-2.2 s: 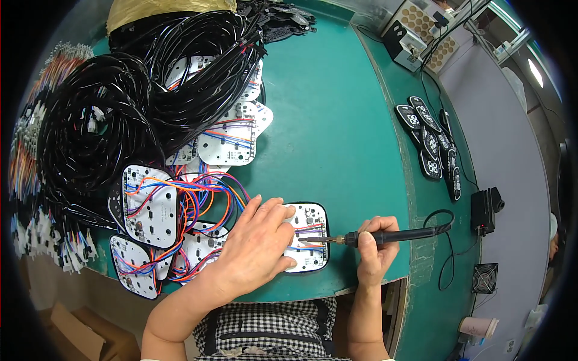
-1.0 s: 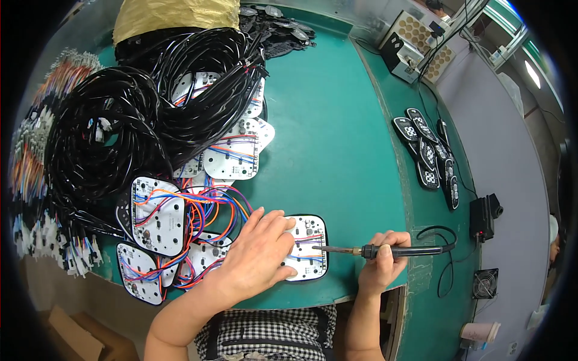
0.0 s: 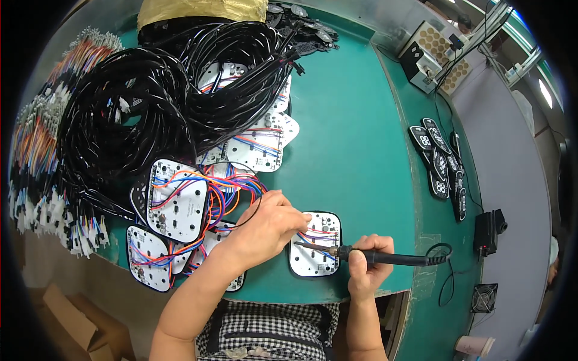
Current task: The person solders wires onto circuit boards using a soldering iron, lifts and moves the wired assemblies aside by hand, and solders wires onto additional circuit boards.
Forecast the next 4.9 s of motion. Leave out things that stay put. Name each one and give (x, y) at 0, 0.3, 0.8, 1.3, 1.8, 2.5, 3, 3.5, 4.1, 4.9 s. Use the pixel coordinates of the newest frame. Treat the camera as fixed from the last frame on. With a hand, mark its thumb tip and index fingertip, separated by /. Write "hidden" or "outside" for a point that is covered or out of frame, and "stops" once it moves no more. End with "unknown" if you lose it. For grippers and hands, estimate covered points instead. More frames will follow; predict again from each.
black soldering iron: (365, 255) (363, 255) (361, 253) (362, 253) (362, 252) (373, 252) (381, 252) (402, 249) (402, 244) (387, 250)
left hand: (296, 231)/(303, 223) (293, 235)/(312, 220) (291, 232)/(317, 202) (290, 232)/(321, 196) (291, 232)/(321, 194) (290, 231)/(319, 197) (291, 230)/(318, 192) (292, 228)/(324, 195) (290, 228)/(321, 193) (275, 237)/(304, 194)

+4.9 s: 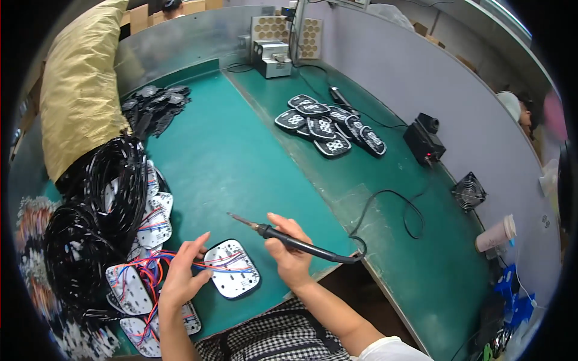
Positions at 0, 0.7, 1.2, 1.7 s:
black soldering iron: (284, 239) (297, 225) stops
left hand: (211, 277)/(208, 235) (220, 283)/(221, 254) (93, 214)/(89, 230) (106, 206)/(79, 215)
right hand: (262, 240)/(271, 216) (289, 223)/(294, 202) stops

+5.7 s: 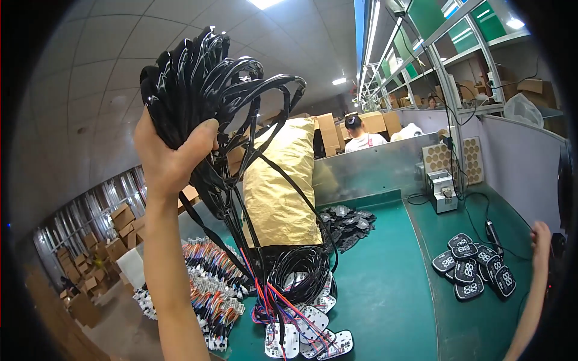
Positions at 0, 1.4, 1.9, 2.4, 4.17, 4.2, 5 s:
black cable bundle with wired boards: (212, 135) (200, 297) (209, 347) outside hidden hidden outside
coiled black cable bundle: (298, 275) (298, 275) (298, 275) (298, 275) (298, 275) (298, 275) (298, 292)
right hand: (536, 223)/(535, 225) outside/(262, 312) (297, 334)/(298, 342) unknown

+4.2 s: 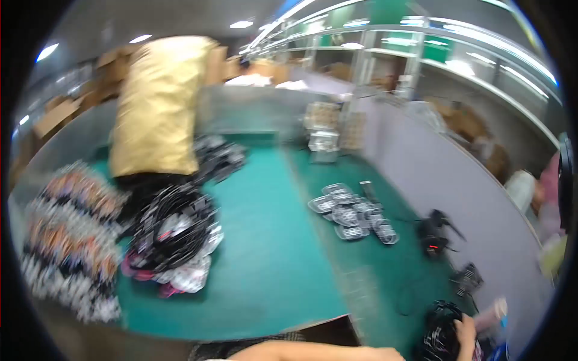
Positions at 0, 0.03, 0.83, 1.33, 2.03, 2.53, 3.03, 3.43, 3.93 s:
black cable bundle with wired boards: (444, 332) (448, 333) (395, 311) stops
coiled black cable bundle: (173, 227) (173, 227) (178, 228) (181, 222) (120, 178) (143, 217) stops
strip of three white circuit boards: hidden hidden (194, 276) (198, 275) (243, 221) (254, 249) (248, 249) (253, 247) (254, 246)
strip of three white circuit boards: hidden hidden (207, 244) (210, 240) (247, 166) (247, 207) (235, 214) (240, 220) (242, 224)
left hand: outside outside (181, 272)/(177, 235) (180, 257)/(175, 234) (130, 213)/(119, 188) (159, 256)/(150, 225) (229, 224)/(216, 208) (235, 228)/(220, 215) (237, 230)/(222, 218)
right hand: (457, 325)/(465, 314) (463, 325)/(470, 314) (283, 290)/(280, 274) (205, 274)/(211, 272) (304, 224)/(309, 216) (309, 236)/(310, 231) (299, 238)/(301, 230) (282, 241)/(287, 234) (282, 240)/(287, 238)

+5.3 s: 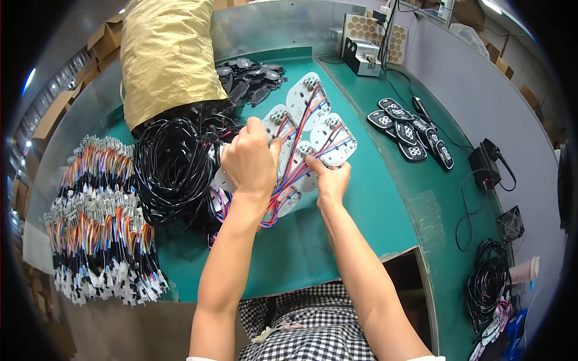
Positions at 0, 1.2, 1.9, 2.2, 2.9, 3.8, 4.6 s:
strip of three white circuit boards: (303, 167) (321, 195) (316, 197) (310, 207) (296, 209) (271, 220) (294, 212)
strip of three white circuit boards: (280, 125) (244, 147) (241, 153) (241, 153) (241, 153) (245, 158) (257, 157)
left hand: (277, 141)/(257, 134) (240, 153)/(230, 132) (309, 195)/(297, 182) (295, 198)/(302, 185) (285, 209)/(282, 190) (233, 155)/(230, 132) (241, 154)/(236, 144)
right hand: (307, 158)/(330, 157) (352, 199)/(357, 175) (339, 187)/(349, 180) (328, 196)/(321, 183) (317, 205)/(318, 192) (282, 223)/(289, 210) (274, 144)/(284, 134)

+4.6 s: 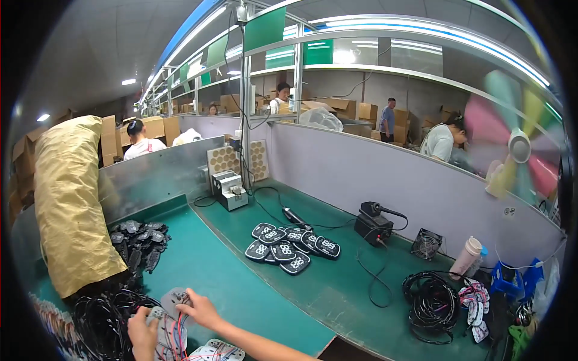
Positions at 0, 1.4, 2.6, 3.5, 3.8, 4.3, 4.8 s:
black soldering iron: (377, 209) (377, 209) (377, 209) (377, 209) (382, 204) (396, 184) (274, 267)
strip of three white circuit boards: (215, 353) (215, 353) outside outside outside outside (217, 360)
strip of three white circuit boards: (169, 320) (159, 330) (157, 336) stops
black digit display panel: hidden (279, 276) (255, 291) outside outside outside (251, 357)
left hand: (155, 322)/(148, 315) (171, 350)/(159, 339) (169, 349)/(160, 333) outside/(242, 355) outside/(255, 358) outside/(240, 352) outside/(246, 356)
right hand: (176, 308)/(181, 297) (172, 320)/(170, 292) (274, 273)/(270, 267) (370, 224)/(373, 223) (401, 203)/(397, 207) (406, 188)/(403, 186) (305, 264)/(288, 260)

